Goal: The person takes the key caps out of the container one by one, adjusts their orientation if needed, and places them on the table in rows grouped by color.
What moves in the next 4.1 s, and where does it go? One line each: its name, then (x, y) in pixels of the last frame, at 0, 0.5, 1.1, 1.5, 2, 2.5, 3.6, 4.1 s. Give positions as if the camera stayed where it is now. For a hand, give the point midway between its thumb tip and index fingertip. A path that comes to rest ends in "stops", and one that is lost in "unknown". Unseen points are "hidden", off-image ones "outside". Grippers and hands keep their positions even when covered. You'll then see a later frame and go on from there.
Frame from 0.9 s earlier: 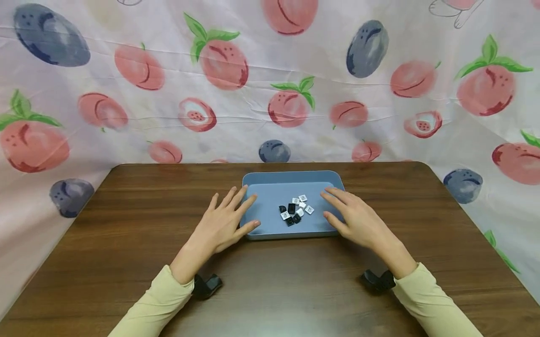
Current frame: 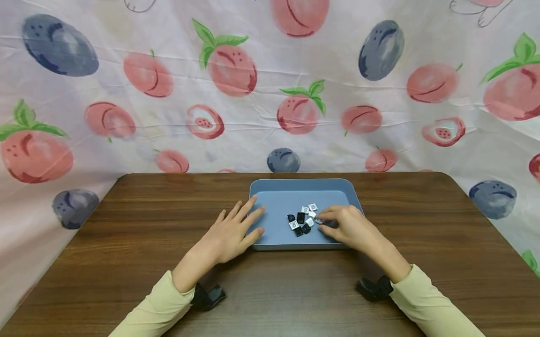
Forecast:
white keycap: (319, 221) (325, 222) (323, 224) (322, 222) (301, 228) (279, 260) (266, 269) (266, 271)
right hand: (308, 221) (309, 223) (311, 224) (311, 221) (291, 228) (270, 261) (254, 269) (257, 260)

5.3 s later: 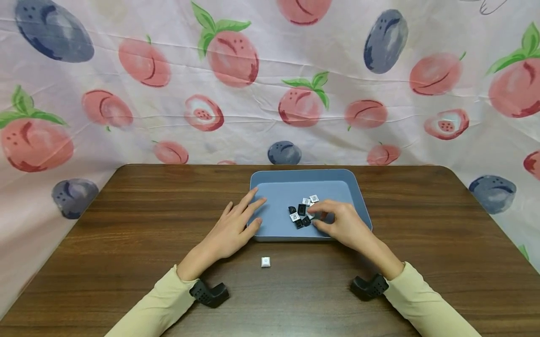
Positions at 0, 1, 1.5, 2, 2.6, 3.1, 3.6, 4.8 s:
white keycap: (310, 215) (314, 222) (313, 221) (313, 220) (308, 218) (287, 247) (282, 260) (281, 255)
right hand: (301, 216) (302, 222) (302, 222) (302, 221) (296, 220) (276, 249) (270, 259) (284, 229)

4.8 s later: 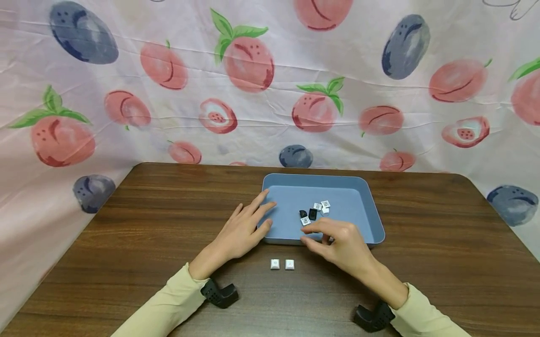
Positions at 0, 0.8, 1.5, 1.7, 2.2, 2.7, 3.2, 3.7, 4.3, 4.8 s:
right hand: (293, 236) (314, 215) stops

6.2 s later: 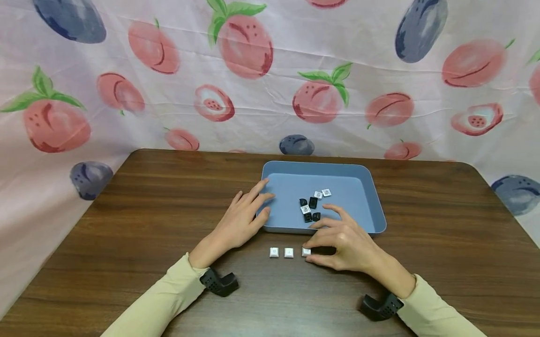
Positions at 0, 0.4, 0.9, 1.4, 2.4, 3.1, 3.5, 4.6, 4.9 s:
white keycap: (327, 192) (327, 192) (327, 192) (327, 192) (327, 192) hidden hidden (331, 217) (333, 219)
right hand: (296, 253) (296, 255) (295, 255) (298, 240) (321, 202) (320, 203) (320, 204) (319, 217) (322, 218)

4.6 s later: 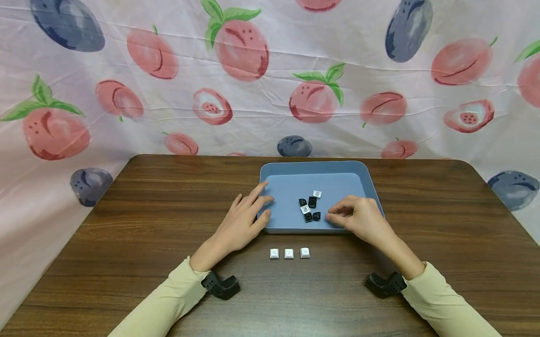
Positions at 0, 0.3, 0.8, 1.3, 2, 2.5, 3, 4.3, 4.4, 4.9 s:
white keycap: (305, 253) (305, 253) (305, 253) (305, 253) (305, 253) (305, 253) (305, 253) (300, 272) (307, 263) (306, 252)
white keycap: (330, 215) (332, 217) (332, 212) (332, 214) (332, 215) (329, 212) (249, 244) stops
right hand: (318, 215) (321, 216) (319, 209) (319, 209) (321, 216) (319, 213) (311, 232) (288, 274) (293, 266) (294, 255)

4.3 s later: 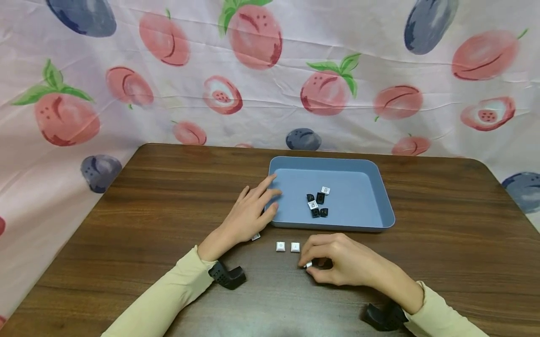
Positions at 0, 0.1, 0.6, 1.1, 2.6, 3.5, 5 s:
white keycap: (308, 265) (315, 257) (314, 246) stops
white keycap: (256, 237) (256, 237) (256, 237) (256, 237) (256, 237) (254, 235) (297, 220)
right hand: (295, 267) (301, 259) (301, 248) (297, 247) (344, 189) (343, 198) (343, 198)

